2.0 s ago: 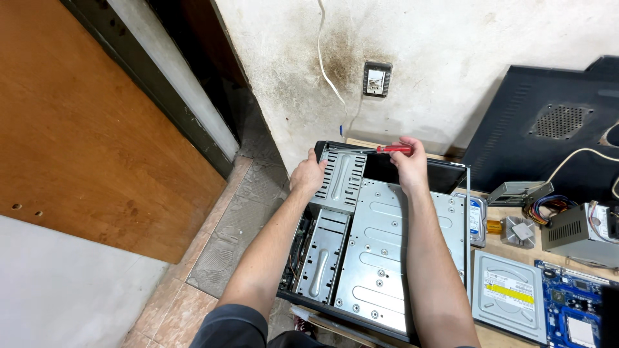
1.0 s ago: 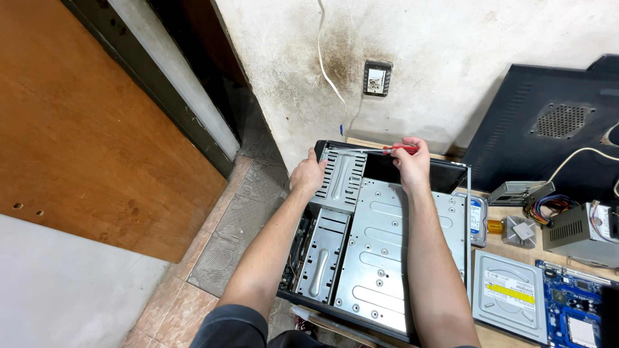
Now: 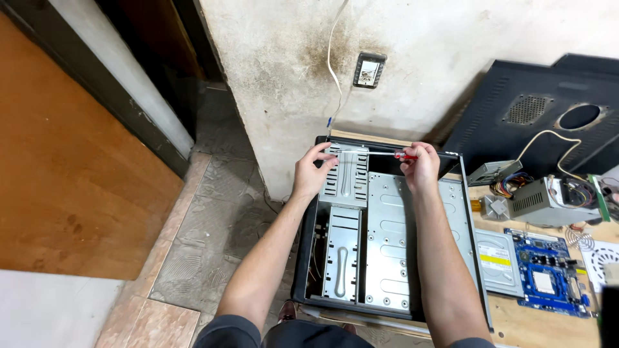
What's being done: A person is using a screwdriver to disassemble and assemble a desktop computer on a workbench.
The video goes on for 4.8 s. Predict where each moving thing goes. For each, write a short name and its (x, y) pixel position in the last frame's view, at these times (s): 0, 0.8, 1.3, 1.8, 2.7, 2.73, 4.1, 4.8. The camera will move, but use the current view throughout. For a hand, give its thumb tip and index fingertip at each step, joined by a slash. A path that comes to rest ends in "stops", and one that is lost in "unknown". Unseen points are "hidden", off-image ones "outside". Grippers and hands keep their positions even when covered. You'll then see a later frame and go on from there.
red-handled screwdriver: (392, 155) (397, 177) (381, 203) (385, 212) stops
small metal screw: (336, 156) (342, 186) (349, 196) (343, 197) (482, 276) (492, 284) (515, 295) hidden
left hand: (338, 161)/(333, 144) (344, 187)/(344, 181) (348, 197)/(352, 195) (345, 198)/(348, 197) (346, 203)/(347, 201) (346, 203)/(347, 201) (340, 200)/(345, 200) (329, 202)/(306, 180)
right hand: (408, 150)/(416, 143) (413, 189)/(422, 190) (389, 222)/(395, 215) (348, 203)/(347, 197) (480, 281)/(484, 274) (489, 286)/(494, 281) (511, 301)/(515, 294) (328, 253)/(330, 243)

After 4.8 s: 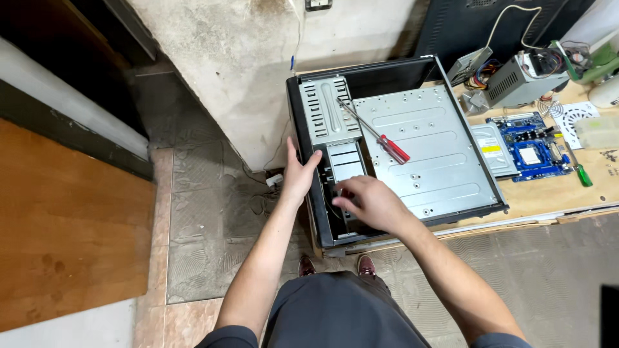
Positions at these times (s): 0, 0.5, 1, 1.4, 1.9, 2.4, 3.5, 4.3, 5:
red-handled screwdriver: (379, 137) (379, 137) (379, 137) (379, 137) (379, 137) (379, 137) (399, 190) (391, 188) (391, 190)
left hand: (321, 149)/(288, 135) (320, 156)/(296, 145) (324, 171)/(293, 143) (333, 211)/(295, 172) (336, 227)/(302, 186) (337, 224)/(302, 191) (342, 198)/(343, 199) stops
right hand: (338, 196)/(337, 187) (336, 258)/(338, 237) (338, 253)/(333, 232) (340, 252)/(339, 233) (339, 250)/(341, 237) (349, 203)/(352, 194) (417, 183)/(414, 184) (408, 178)/(408, 181) (410, 177)/(410, 186)

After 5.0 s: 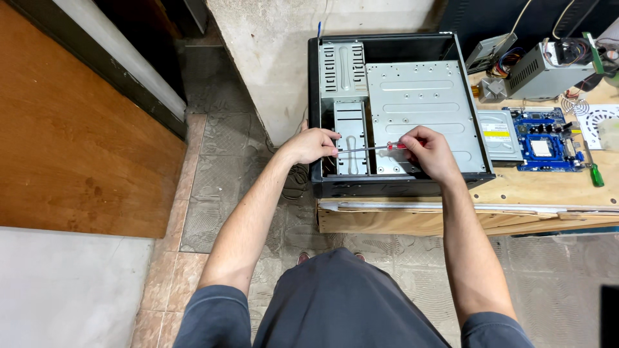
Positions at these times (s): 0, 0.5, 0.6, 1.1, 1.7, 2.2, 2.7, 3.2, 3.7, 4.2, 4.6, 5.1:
red-handled screwdriver: (386, 147) (386, 148) (386, 145) (385, 144) (386, 148) (385, 145) (385, 144) (386, 146) (385, 144) (386, 144) (395, 136) (402, 126)
left hand: (339, 152)/(340, 155) (339, 152)/(340, 155) (339, 152)/(341, 155) (338, 152)/(340, 155) (339, 152)/(340, 155) (338, 153)/(339, 155) (339, 153)/(339, 153) (340, 155)/(340, 152) (334, 153)/(335, 151) (323, 155)/(329, 154) stops
right hand: (404, 134)/(403, 144) (398, 143)/(400, 140) (396, 149)/(399, 141) (397, 145)/(398, 138) (404, 132)/(400, 129) (403, 135)/(400, 134) (399, 141)/(403, 126) (393, 143)/(397, 133) (395, 140)/(397, 134) (395, 143)/(398, 134) (405, 135)/(410, 129) (409, 136)/(420, 128)

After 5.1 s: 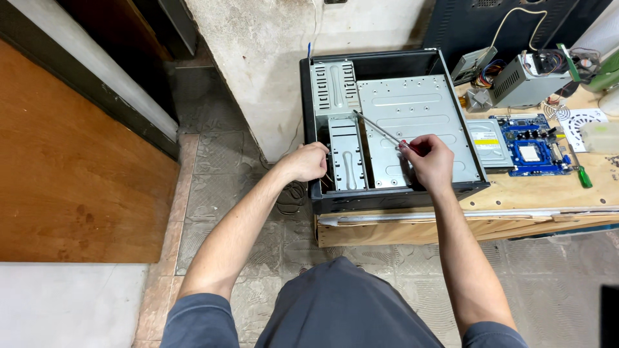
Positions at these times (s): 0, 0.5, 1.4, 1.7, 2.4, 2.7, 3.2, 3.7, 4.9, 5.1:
black plastic computer front panel: (309, 130) (309, 130) (309, 130) (309, 130) (309, 130) (309, 130) (309, 127) (300, 131) (244, 115) (250, 108)
small metal screw: hidden (336, 156) (353, 165) (442, 172) (496, 187) (493, 185) hidden hidden hidden hidden
left hand: (320, 174)/(326, 174) (335, 162)/(333, 161) (343, 161)/(343, 155) (351, 166)/(336, 157) (340, 171)/(329, 163) (341, 170)/(331, 162) (320, 162)/(296, 151) (313, 164)/(295, 152) (214, 173)/(215, 150) (216, 169)/(217, 145)
right hand: (404, 150)/(414, 142) (351, 161)/(352, 154) (359, 165)/(356, 162) (445, 175)/(441, 170) (499, 185)/(499, 182) (496, 187)/(496, 184) (483, 148)/(481, 142) (351, 178)/(348, 171) (351, 174)/(351, 170) (325, 179)/(335, 160)

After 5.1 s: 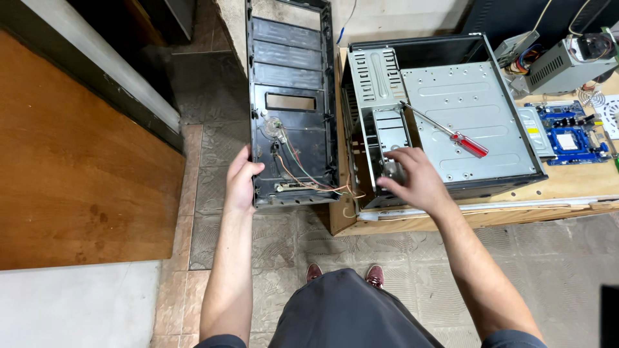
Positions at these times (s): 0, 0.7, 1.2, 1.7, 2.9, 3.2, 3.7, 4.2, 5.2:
red-handled screwdriver: (451, 134) (451, 134) (451, 134) (451, 134) (451, 134) (451, 134) (451, 134) (481, 165) (469, 115)
black plastic computer front panel: (292, 101) (327, 80) (375, 72) (311, 98) (442, 102) (432, 93) (438, 78) (436, 91) (401, 131)
left hand: (261, 166)/(259, 140) (278, 149)/(281, 122) (316, 129)/(324, 103) (251, 151)/(260, 134) (458, 156)/(442, 142) (477, 139)/(454, 132) (452, 144)/(456, 133) (466, 165)/(474, 161) (462, 123)/(462, 107)
right hand: (379, 174)/(387, 154) (427, 166)/(432, 156) (412, 184)/(413, 178) (325, 178)/(329, 171) (515, 102)/(549, 49) (538, 108)/(539, 110) (528, 106)/(524, 110) (523, 104)/(517, 103) (529, 101)/(527, 94)

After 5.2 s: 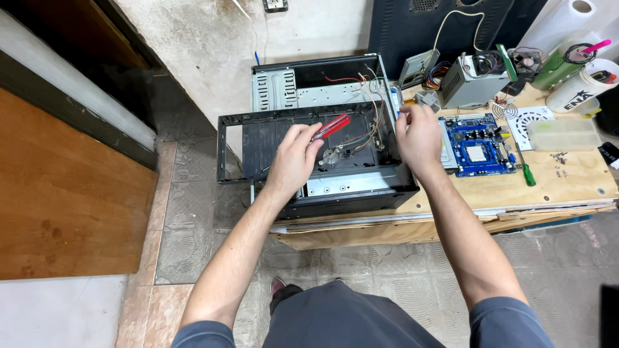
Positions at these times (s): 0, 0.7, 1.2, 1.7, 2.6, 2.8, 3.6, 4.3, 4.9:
red-handled screwdriver: (319, 133) (352, 101) (355, 107) (352, 109) (350, 118) (347, 118) (353, 121) (350, 123) (349, 128)
left hand: (319, 141)/(320, 126) (341, 124)/(351, 115) (346, 130)/(354, 127) (347, 132)/(352, 127) (344, 133)/(353, 130) (345, 133)/(350, 131) (348, 135)/(350, 132) stops
right hand: (399, 118)/(400, 111) (343, 75)/(358, 74) (342, 83)/(361, 83) (344, 87)/(357, 80) (341, 85)/(362, 102) (339, 99)/(356, 100) (350, 112)/(351, 105) (345, 110)/(359, 94) (336, 113)/(352, 97)

